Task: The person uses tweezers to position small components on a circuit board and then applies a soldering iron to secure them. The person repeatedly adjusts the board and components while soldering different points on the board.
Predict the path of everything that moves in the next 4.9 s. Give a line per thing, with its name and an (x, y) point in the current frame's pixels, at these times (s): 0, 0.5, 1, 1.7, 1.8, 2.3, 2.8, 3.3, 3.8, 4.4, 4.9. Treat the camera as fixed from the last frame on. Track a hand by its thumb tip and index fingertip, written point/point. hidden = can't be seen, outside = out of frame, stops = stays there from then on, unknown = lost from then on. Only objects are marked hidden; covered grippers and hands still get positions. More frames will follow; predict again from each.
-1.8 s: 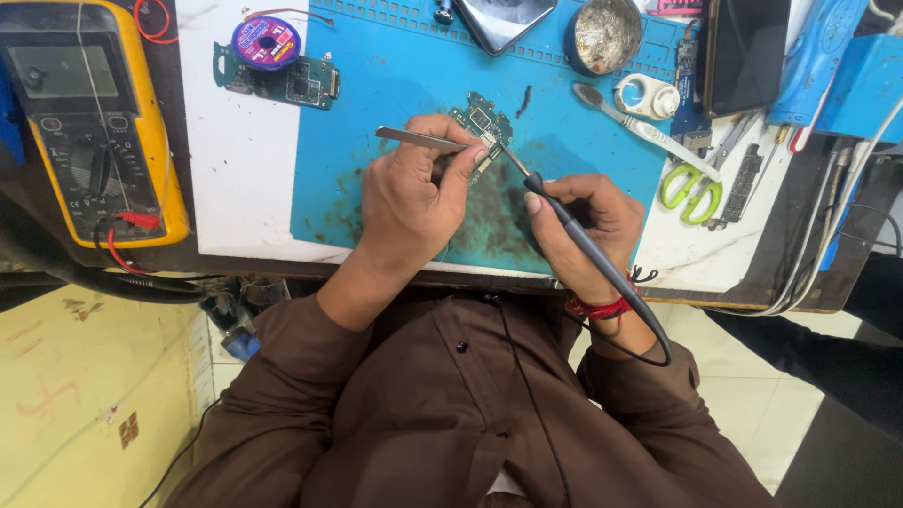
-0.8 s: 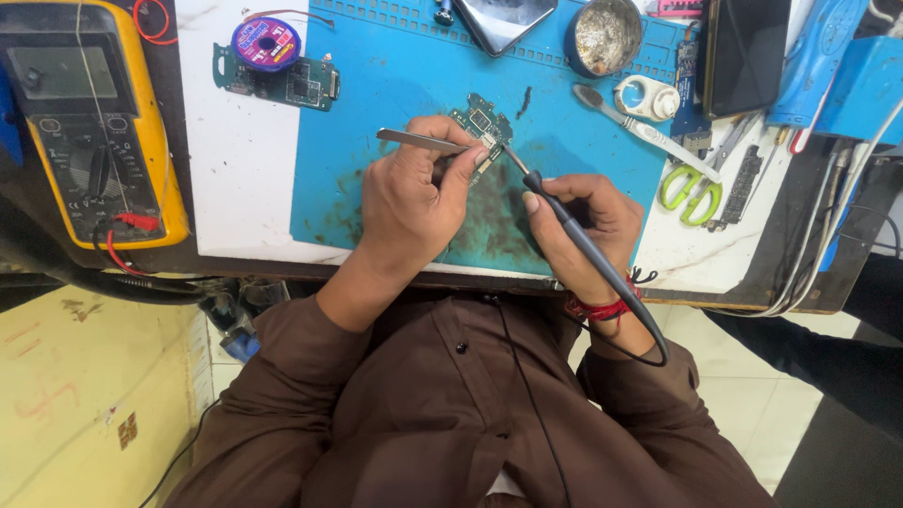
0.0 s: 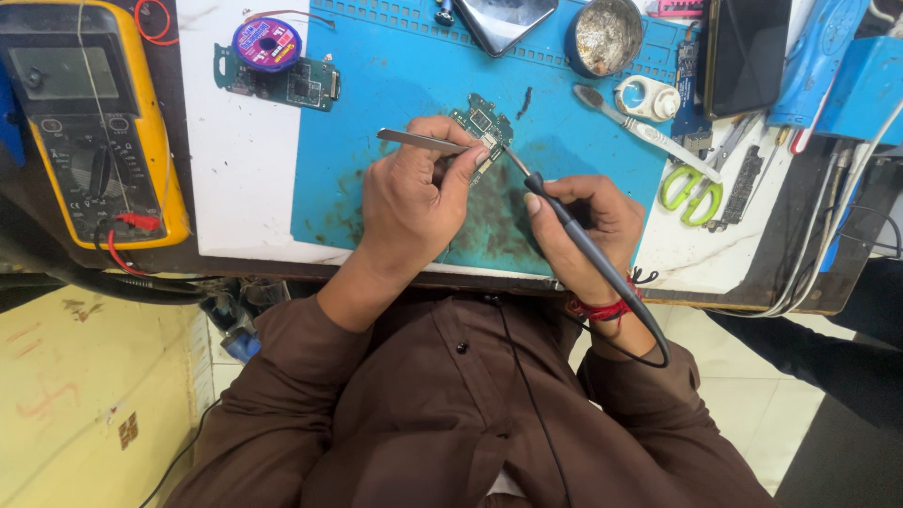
metal tweezers: (430, 143) (431, 143) (430, 143) (430, 144) (430, 144) (430, 144) (430, 143) (352, 169) (262, 275) (371, 179) (425, 160)
soldering iron: (576, 231) (576, 235) (575, 233) (575, 233) (574, 236) (576, 231) (581, 226) (513, 239) (535, 211) (580, 224) (579, 247)
green notched circuit board: (481, 135) (481, 135) (481, 135) (481, 135) (481, 135) (481, 135) (481, 135) (483, 150) (496, 173) (497, 153) (497, 153)
left hand: (482, 146)/(463, 138) (484, 147)/(465, 139) (483, 149)/(465, 141) (484, 148)/(465, 140) (484, 149)/(464, 141) (483, 147)/(465, 142) (484, 149)/(465, 142) (413, 160)/(377, 144) (325, 252)/(283, 241) (439, 183)/(411, 160) (477, 166)/(458, 158)
right hand: (535, 199)/(550, 190) (536, 199)/(552, 192) (533, 200)/(550, 190) (532, 199)/(550, 190) (533, 200)/(549, 191) (536, 196)/(552, 185) (542, 192)/(560, 175) (493, 215)/(479, 183) (493, 206)/(512, 149) (543, 180)/(572, 129) (543, 222)/(555, 207)

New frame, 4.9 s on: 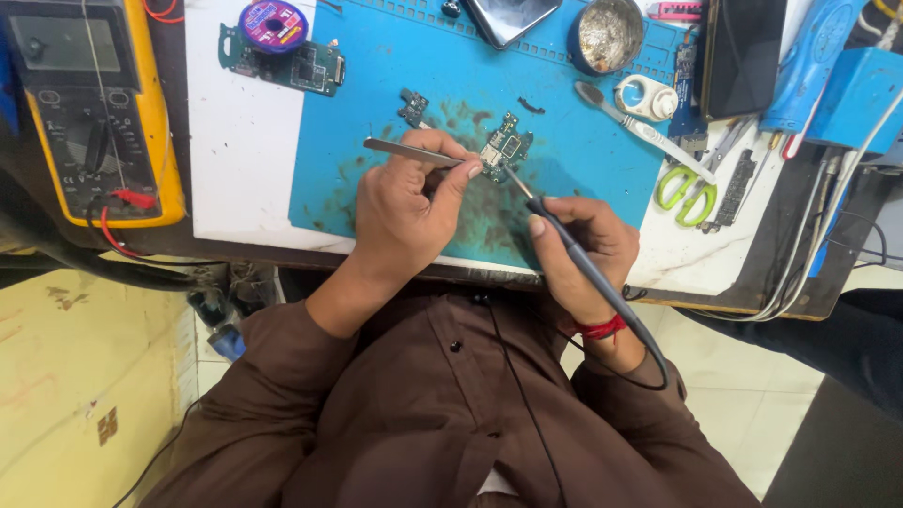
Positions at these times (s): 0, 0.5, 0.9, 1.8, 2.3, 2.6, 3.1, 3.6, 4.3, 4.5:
soldering iron: (571, 247) (568, 252) (568, 251) (559, 256) (556, 256) stops
right hand: (537, 221)/(549, 207) (526, 216)/(543, 214) (526, 218)/(541, 215) (516, 220)/(531, 215) (514, 219)/(530, 212) (512, 220)/(530, 210) stops

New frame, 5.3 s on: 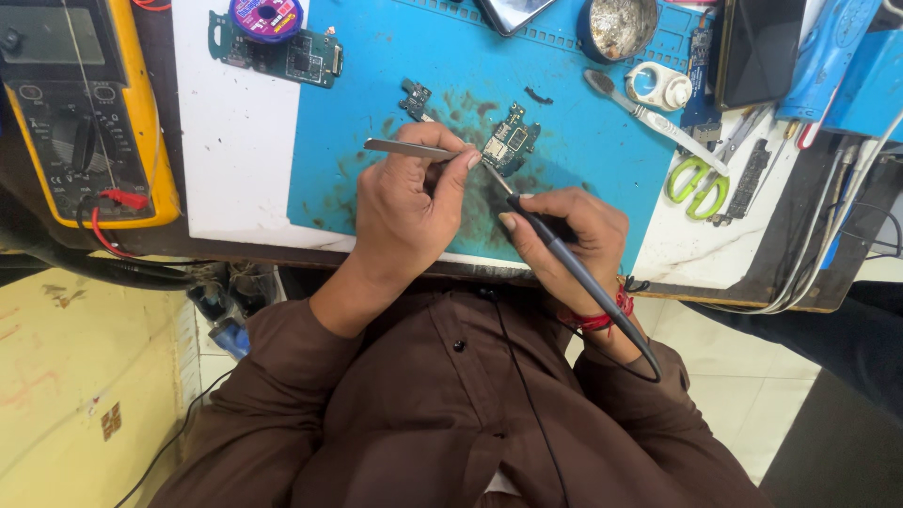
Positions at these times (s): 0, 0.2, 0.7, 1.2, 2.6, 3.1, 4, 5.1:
metal tweezers: (419, 150) (418, 148) (418, 149) (396, 156) (414, 129) stops
soldering iron: (556, 247) (556, 247) (556, 247) (572, 247) (565, 235) (560, 230) stops
green notched circuit board: (499, 143) (499, 143) (499, 143) (497, 148) (471, 128) stops
left hand: (473, 152)/(456, 149) (472, 150)/(456, 147) (471, 149)/(454, 146) (463, 151)/(440, 134) (470, 134)/(454, 130) stops
right hand: (508, 218)/(528, 200) (508, 218)/(528, 200) (506, 218)/(525, 200) (522, 207)/(536, 182) (520, 200)/(535, 189) (515, 196)/(529, 185) stops

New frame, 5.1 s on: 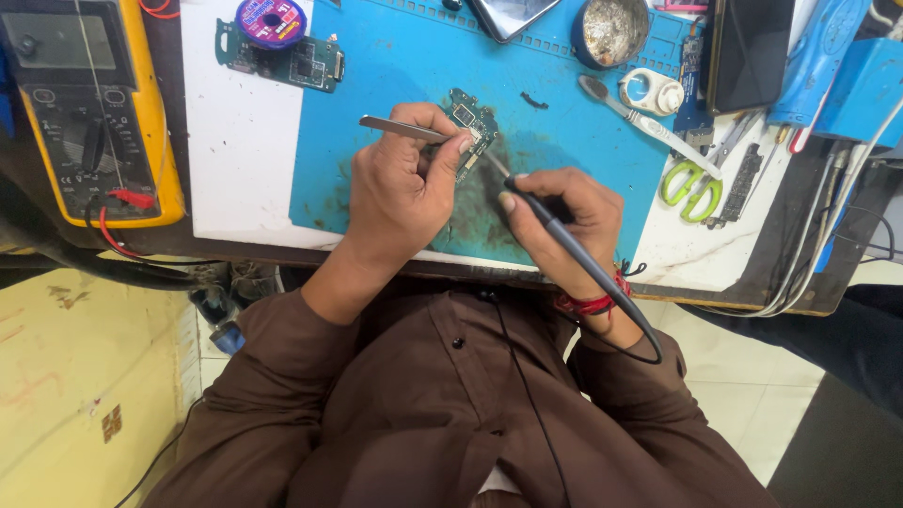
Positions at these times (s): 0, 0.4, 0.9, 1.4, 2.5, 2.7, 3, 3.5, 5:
soldering iron: (556, 230) (559, 228) (560, 230) (575, 222) (557, 225) stops
right hand: (510, 197)/(522, 183) (513, 193)/(526, 180) (514, 193)/(526, 180) (552, 186)/(575, 172) (515, 185)/(527, 178) (515, 186)/(527, 179) stops

